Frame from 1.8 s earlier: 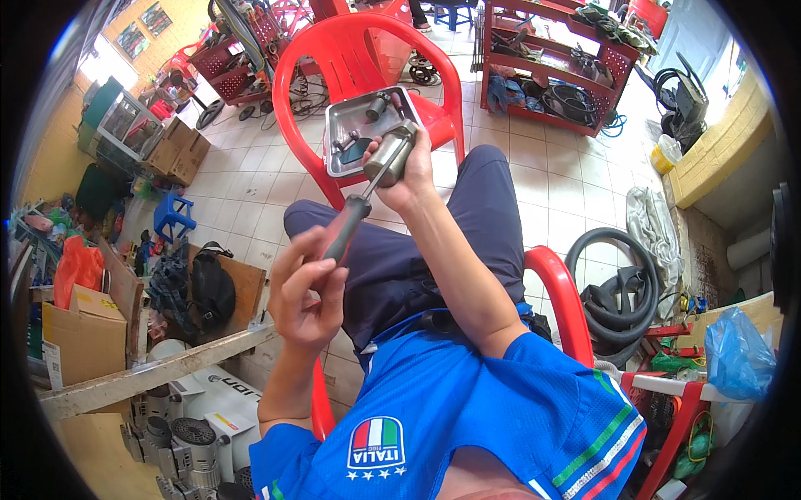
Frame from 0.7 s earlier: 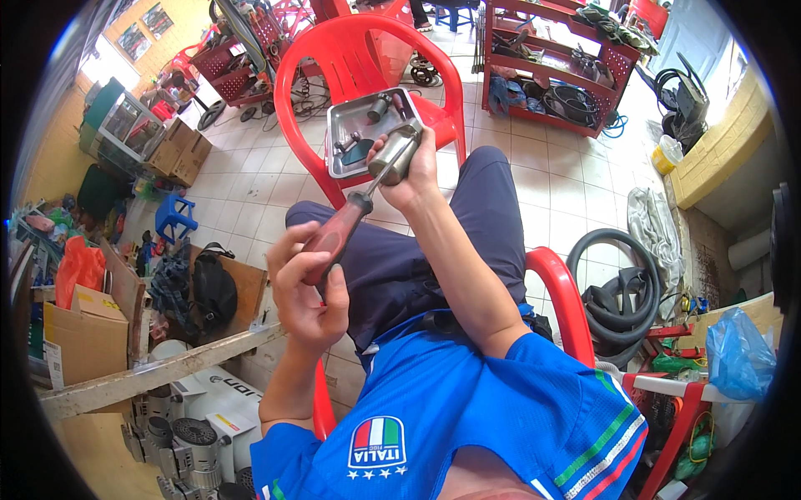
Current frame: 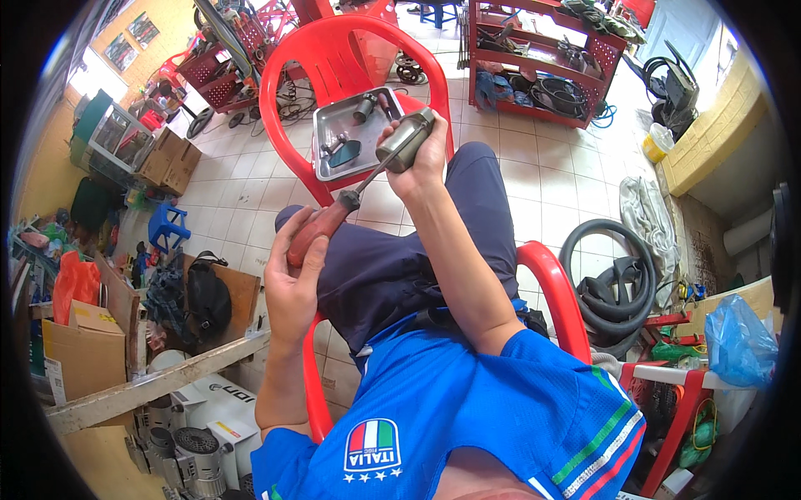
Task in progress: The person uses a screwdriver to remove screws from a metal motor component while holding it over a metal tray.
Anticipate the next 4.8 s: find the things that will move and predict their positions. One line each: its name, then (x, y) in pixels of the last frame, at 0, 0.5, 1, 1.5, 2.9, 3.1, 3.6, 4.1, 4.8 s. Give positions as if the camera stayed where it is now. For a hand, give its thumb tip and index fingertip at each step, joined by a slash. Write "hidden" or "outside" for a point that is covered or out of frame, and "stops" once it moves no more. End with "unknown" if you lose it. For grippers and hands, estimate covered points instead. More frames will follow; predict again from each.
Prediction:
red and black screwdriver: (343, 206) (337, 212) (347, 226) (345, 228) (339, 228) (323, 228) (356, 232) (337, 233) (344, 235)
cylindrical metal motor: (405, 140) (402, 139) (402, 138) (400, 140) (391, 141) (382, 146) (397, 140) (387, 145) (383, 145)
left hand: (321, 242)/(311, 213) (313, 234)/(302, 207) (345, 249)/(334, 216) (336, 247)/(343, 239) (341, 239)/(334, 230) (337, 236)/(320, 229) (355, 245)/(353, 234) (335, 241)/(339, 232) (344, 242)/(350, 238)
right hand: (437, 111)/(406, 120) (438, 110)/(405, 115) (435, 106)/(409, 113) (431, 106)/(405, 113) (422, 105)/(405, 115) (413, 108)/(401, 117) (430, 104)/(411, 114) (416, 107)/(403, 118) (411, 105)/(397, 116)

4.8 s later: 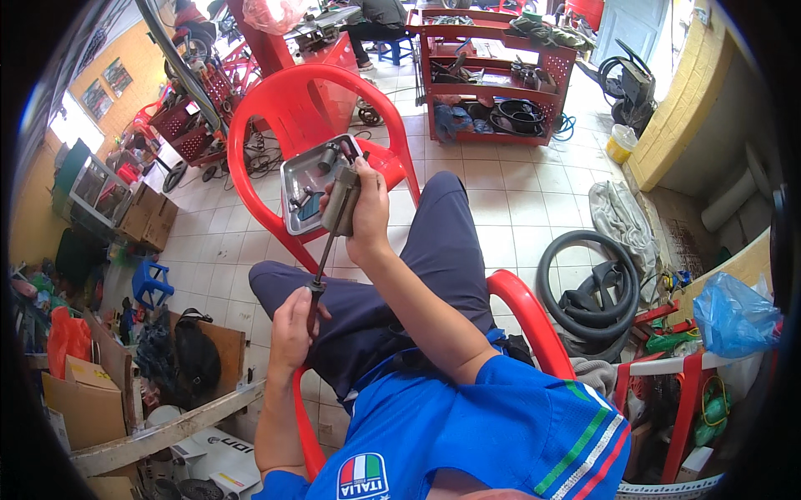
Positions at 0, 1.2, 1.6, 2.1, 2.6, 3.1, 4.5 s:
red and black screwdriver: (315, 289) (294, 286) (322, 289) (318, 291) (328, 296) (320, 289) (311, 291)
left hand: (315, 296)/(322, 291) (305, 295)/(287, 274) (320, 301)/(327, 296) (329, 300)/(330, 295) (341, 315)/(328, 293) (330, 308)/(322, 289) (319, 308)/(316, 292)

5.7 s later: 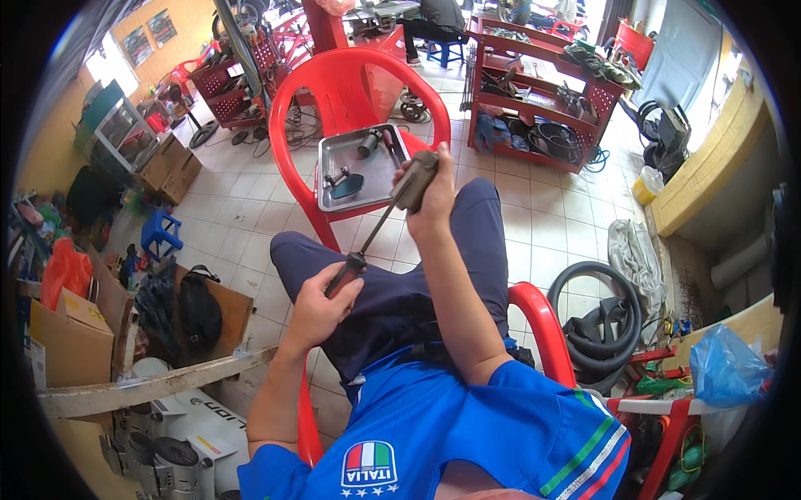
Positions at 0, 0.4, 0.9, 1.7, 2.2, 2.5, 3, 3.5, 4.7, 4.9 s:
red and black screwdriver: (354, 264) (326, 246) (323, 246) (349, 257) (343, 257) (352, 261) (354, 244) (347, 242) (363, 227) (362, 233)
cylindrical metal motor: (416, 180) (426, 173) (377, 198) (412, 180) (410, 182) (412, 181) (418, 181) (414, 177) (435, 173) (435, 170)
left hand: (357, 277)/(356, 266) (337, 261)/(338, 257) (338, 254)/(334, 255) (358, 267)/(352, 267) (353, 264)/(344, 261) (345, 263)/(362, 279) (357, 273)/(332, 245) (315, 253)/(343, 258) (343, 262)/(342, 252) (323, 257)/(352, 269)
right hand: (449, 145)/(423, 155) (477, 145)/(421, 143) (428, 158)/(365, 169) (468, 153)/(404, 139) (462, 151)/(401, 141) (460, 149)/(401, 142) (459, 150)/(416, 154) (459, 146)/(411, 148) (483, 149)/(434, 145) (484, 145)/(431, 138)

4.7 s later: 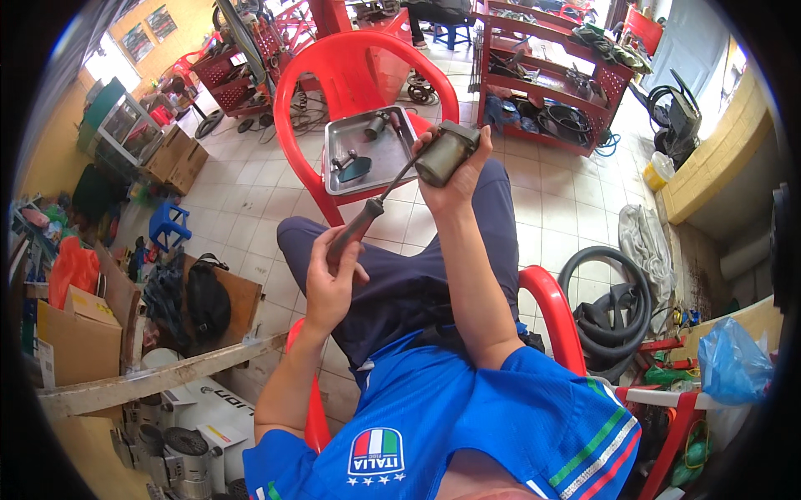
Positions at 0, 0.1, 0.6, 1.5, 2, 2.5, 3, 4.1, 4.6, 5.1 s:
red and black screwdriver: (372, 209) (371, 215) (384, 207) (385, 210) (382, 207) (374, 211) (384, 218) (382, 210) (374, 219) (368, 229)
left hand: (352, 244)/(351, 234) (331, 239)/(361, 252) (374, 250)/(348, 226) (356, 236)/(377, 248) (376, 247)/(347, 224) (363, 240)/(345, 227) (347, 240)/(375, 251) (374, 250)/(344, 228) (359, 247)/(351, 239) (319, 239)/(366, 273)

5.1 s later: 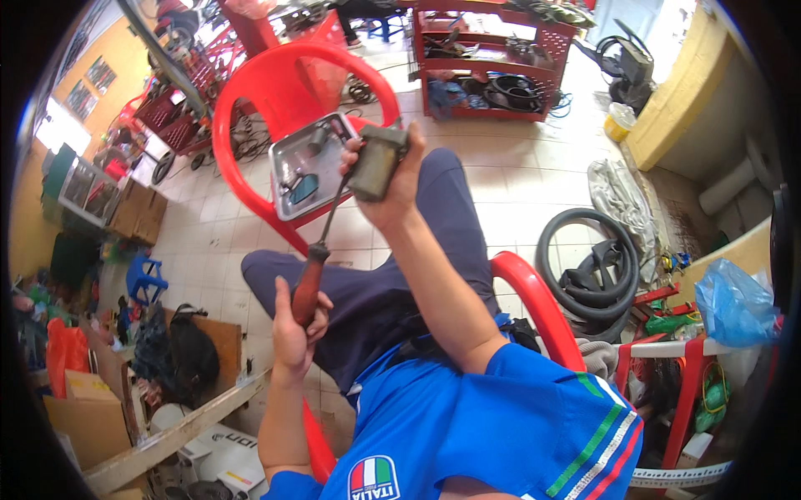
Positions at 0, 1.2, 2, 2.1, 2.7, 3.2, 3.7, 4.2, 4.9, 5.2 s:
red and black screwdriver: (317, 257) (314, 248) (312, 249) (308, 249) (310, 250) (317, 247) stops
left hand: (272, 280)/(326, 303) (267, 277)/(321, 276) (278, 276)/(315, 272) (284, 279)/(308, 271) (276, 276)/(315, 269) (309, 281)/(312, 264) (286, 271)/(306, 264) (316, 289)/(292, 261) (309, 283)/(297, 256) (299, 283)/(300, 260)

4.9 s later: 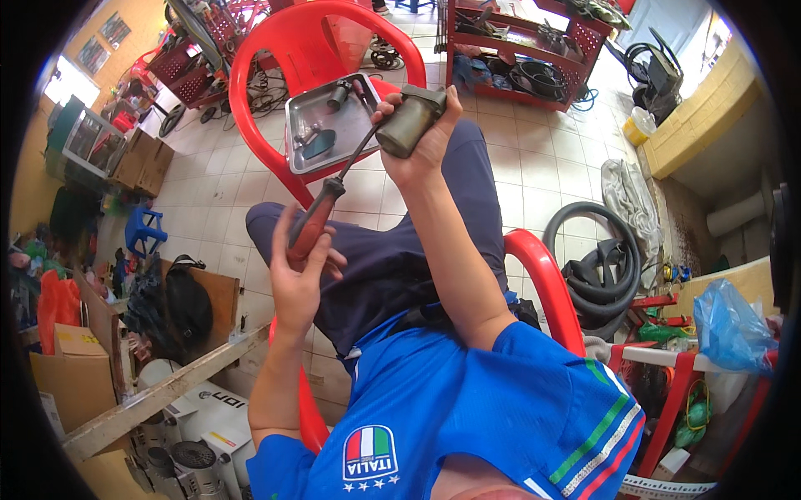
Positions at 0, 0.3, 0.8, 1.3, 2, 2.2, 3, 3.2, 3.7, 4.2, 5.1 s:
red and black screwdriver: (332, 191) (334, 194) (335, 196) (332, 197) (333, 201) (331, 204) (327, 207) (326, 207) (340, 223) stops
cylindrical metal motor: (409, 121) (409, 118) (412, 119) (407, 121) (406, 121) (405, 120) (397, 124) (396, 125) (390, 125) (387, 124) (379, 128)
left hand: (323, 235)/(313, 206) (313, 235)/(315, 211) (289, 228)/(326, 220) (325, 240)/(322, 212) (303, 233)/(327, 214) (299, 231)/(321, 213) (314, 236)/(324, 222) (327, 240)/(318, 223) (334, 254)/(322, 229) (337, 249)/(318, 222) (308, 235)/(348, 240)
right hand: (460, 90)/(406, 93) (463, 83)/(405, 85) (464, 86)/(405, 86) (457, 88)/(402, 91) (459, 88)/(399, 90) (458, 88)/(396, 88) (448, 89)/(389, 88) (449, 90)/(386, 91) (449, 89)/(383, 91) (445, 87)/(384, 93) (417, 85)/(372, 91)

